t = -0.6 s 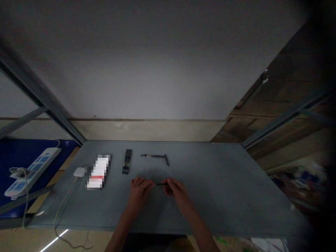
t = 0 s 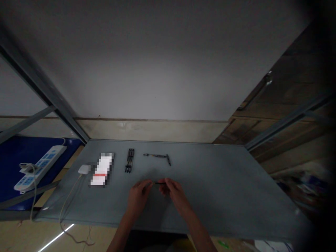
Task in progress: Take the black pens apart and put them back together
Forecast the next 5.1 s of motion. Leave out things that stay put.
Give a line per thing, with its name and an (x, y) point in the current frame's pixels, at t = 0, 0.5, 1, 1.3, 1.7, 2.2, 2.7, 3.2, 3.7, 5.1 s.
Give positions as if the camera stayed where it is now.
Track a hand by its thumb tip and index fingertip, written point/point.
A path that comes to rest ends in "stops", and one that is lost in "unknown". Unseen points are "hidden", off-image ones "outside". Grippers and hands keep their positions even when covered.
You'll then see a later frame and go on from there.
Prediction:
left hand: (151, 185)/(153, 182) (153, 185)/(152, 190) (155, 185)/(155, 190) (153, 184)/(153, 185) (155, 189)/(153, 189) (154, 187)/(152, 192) (154, 186)/(149, 196) (153, 186)/(151, 194) (153, 185)/(154, 189) (153, 184)/(153, 189)
right hand: (166, 178)/(159, 182) (166, 178)/(159, 184) (168, 178)/(159, 184) (171, 180)/(162, 184) (168, 183)/(160, 185) (168, 183)/(160, 187) (168, 184)/(161, 188) (168, 184)/(160, 188) (169, 184)/(160, 187) (169, 183)/(161, 192)

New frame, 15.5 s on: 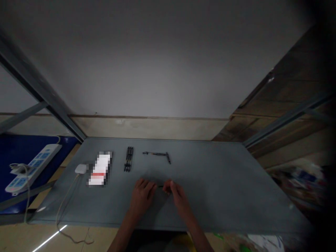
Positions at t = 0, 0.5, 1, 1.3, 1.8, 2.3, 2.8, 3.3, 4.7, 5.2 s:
black pen barrel: (169, 158) (169, 158) (169, 158) (169, 158) (175, 162) (173, 177) (172, 174) (170, 174) (167, 184) (168, 185)
black pen grip section: (150, 189) (151, 190) (148, 185) (146, 183) (147, 183) (147, 183) (147, 182) (147, 182) (154, 185) (155, 186)
thin pen ink refill: (160, 186) (157, 184) (155, 182) (153, 179) (153, 180) (154, 180) (155, 179) (155, 178) hidden hidden
left hand: (155, 186)/(156, 187) (156, 189)/(157, 184) (151, 183)/(153, 183) (149, 180)/(150, 180) (150, 180)/(150, 180) (151, 181)/(151, 181) (151, 179)/(151, 180) (151, 179)/(151, 180) (155, 185)/(157, 185) (156, 187)/(158, 185)
right hand: (171, 181)/(164, 191) (159, 188)/(154, 177) (162, 190)/(157, 178) (172, 159)/(173, 160) (175, 163)/(176, 165) (176, 174)/(176, 174) (173, 170)/(174, 172) (170, 171)/(171, 173) (160, 182)/(162, 190) (161, 182)/(162, 191)

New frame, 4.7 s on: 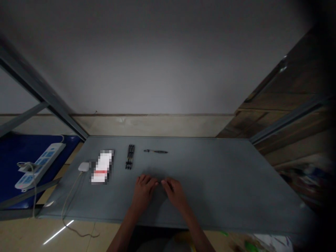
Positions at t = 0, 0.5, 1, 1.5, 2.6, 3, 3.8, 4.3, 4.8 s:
black pen barrel: (168, 183) (169, 183) (169, 184) (146, 170) (171, 176) (170, 177) (174, 179) (172, 179) (171, 178)
black pen grip section: (155, 183) (156, 184) (157, 184) (146, 184) (156, 184) (157, 184) (161, 185) (159, 184) (159, 182)
left hand: (156, 183)/(158, 183) (158, 185)/(159, 183) (158, 186)/(159, 183) (147, 175)/(151, 177) (161, 185)/(164, 188) (159, 182)/(165, 187) (148, 175)/(165, 181) (144, 169)/(163, 181) (143, 169)/(161, 179)
right hand: (161, 181)/(163, 188) (162, 181)/(163, 189) (163, 181)/(166, 192) (160, 188)/(160, 188) (179, 167)/(173, 172) (175, 170)/(175, 177) (181, 171)/(178, 175) (178, 171)/(178, 178) (177, 170)/(177, 177)

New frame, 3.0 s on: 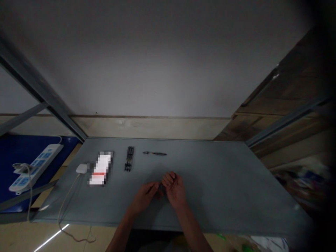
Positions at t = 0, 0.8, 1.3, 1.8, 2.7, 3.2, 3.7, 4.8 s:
left hand: (159, 184)/(165, 189) (148, 176)/(165, 183) (144, 171)/(162, 183) stops

